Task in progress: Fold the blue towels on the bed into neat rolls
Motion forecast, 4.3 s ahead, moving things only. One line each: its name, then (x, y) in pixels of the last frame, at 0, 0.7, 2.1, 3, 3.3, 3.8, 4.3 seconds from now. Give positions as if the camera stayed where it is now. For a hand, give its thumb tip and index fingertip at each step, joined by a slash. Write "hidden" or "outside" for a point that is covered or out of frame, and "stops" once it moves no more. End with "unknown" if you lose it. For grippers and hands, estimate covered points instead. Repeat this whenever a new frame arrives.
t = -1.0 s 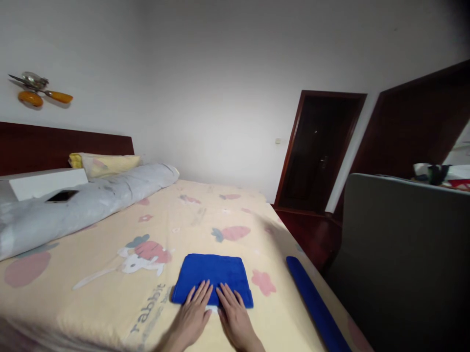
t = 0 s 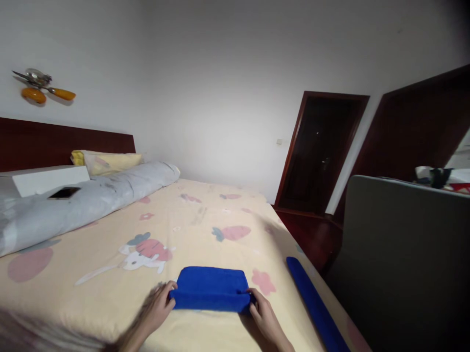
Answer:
blue towel: (211, 289) (213, 286) (214, 273) (213, 272) (214, 272) (231, 270) (248, 295)
left hand: (169, 298)/(178, 290) (203, 306)/(211, 283) (201, 273)/(210, 259) (184, 277)/(192, 262) (180, 276)/(190, 263) (206, 300)/(209, 291) unknown
right hand: (250, 301)/(245, 293) (226, 307)/(222, 285) (225, 271)/(221, 260) (241, 282)/(238, 266) (245, 281)/(240, 272) (252, 247)/(249, 242) (254, 257)/(247, 249)

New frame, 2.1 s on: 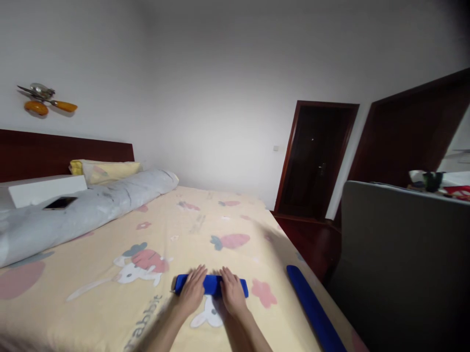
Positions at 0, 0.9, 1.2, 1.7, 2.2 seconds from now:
blue towel: (211, 285) (211, 284) (212, 283) (229, 281) (245, 307)
left hand: (198, 285)/(208, 270) (181, 290)/(189, 273) (176, 289)/(187, 274) (203, 314)/(207, 305) unknown
right hand: (223, 282)/(219, 270) (240, 294)/(237, 277) (244, 292)/(238, 283) (249, 256)/(246, 250) (251, 266)/(244, 258)

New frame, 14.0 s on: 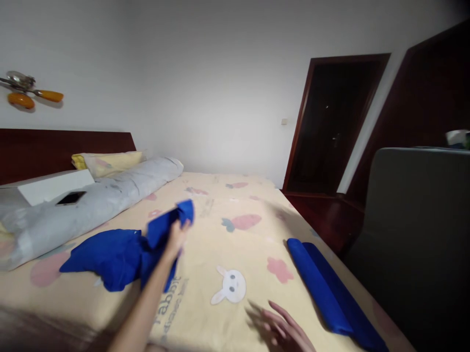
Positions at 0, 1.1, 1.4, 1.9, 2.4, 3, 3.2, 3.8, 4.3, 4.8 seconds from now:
blue towel: (163, 238) (219, 289) (217, 287) (216, 283) (232, 286) (230, 294) (229, 293) stops
crumpled blue towel: (107, 256) (107, 256) (107, 256) (107, 256) (107, 256) (107, 256) (107, 256) (107, 256) (95, 261) (98, 261)
left hand: (190, 220)/(189, 223) (185, 290)/(182, 279) (194, 298)/(194, 288) (196, 299)/(198, 297) (162, 291)/(162, 290) (168, 270)/(170, 267) (180, 265)/(179, 259) (174, 256)/(172, 250) (134, 258)/(128, 257) (174, 256)/(180, 252)

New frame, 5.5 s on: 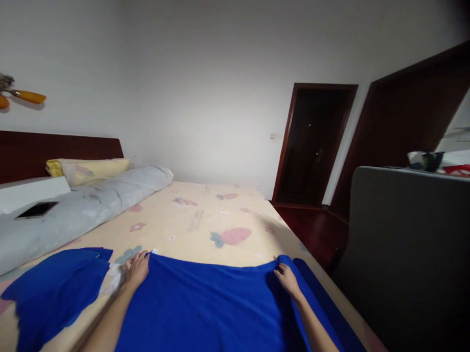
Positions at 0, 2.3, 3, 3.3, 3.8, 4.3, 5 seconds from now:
left hand: (143, 262)/(152, 256) (150, 323)/(158, 301) (129, 329)/(126, 307) (159, 322)/(160, 302) (173, 285)/(173, 272) (189, 292)/(192, 276) (147, 272)/(144, 264)
right hand: (276, 270)/(275, 266) outside/(252, 328) (283, 340)/(285, 316) (250, 329)/(252, 305) (245, 290)/(248, 276) (225, 291)/(223, 277) (266, 277)/(270, 266)

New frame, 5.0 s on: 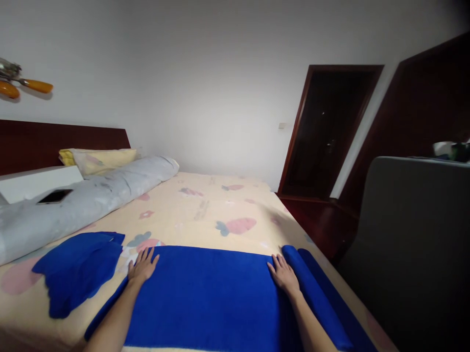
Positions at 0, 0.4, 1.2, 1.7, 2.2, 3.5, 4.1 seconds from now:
left hand: (157, 255)/(154, 248) (147, 254)/(148, 249) (153, 253)/(150, 246) (200, 259)/(203, 248) (187, 253)/(185, 245) (160, 291)/(157, 274) (130, 297)/(117, 281)
right hand: (270, 264)/(275, 255) (269, 265)/(274, 255) (269, 265)/(274, 255) (243, 261)/(237, 249) (260, 265)/(263, 255) (264, 302)/(267, 283) (288, 320)/(288, 301)

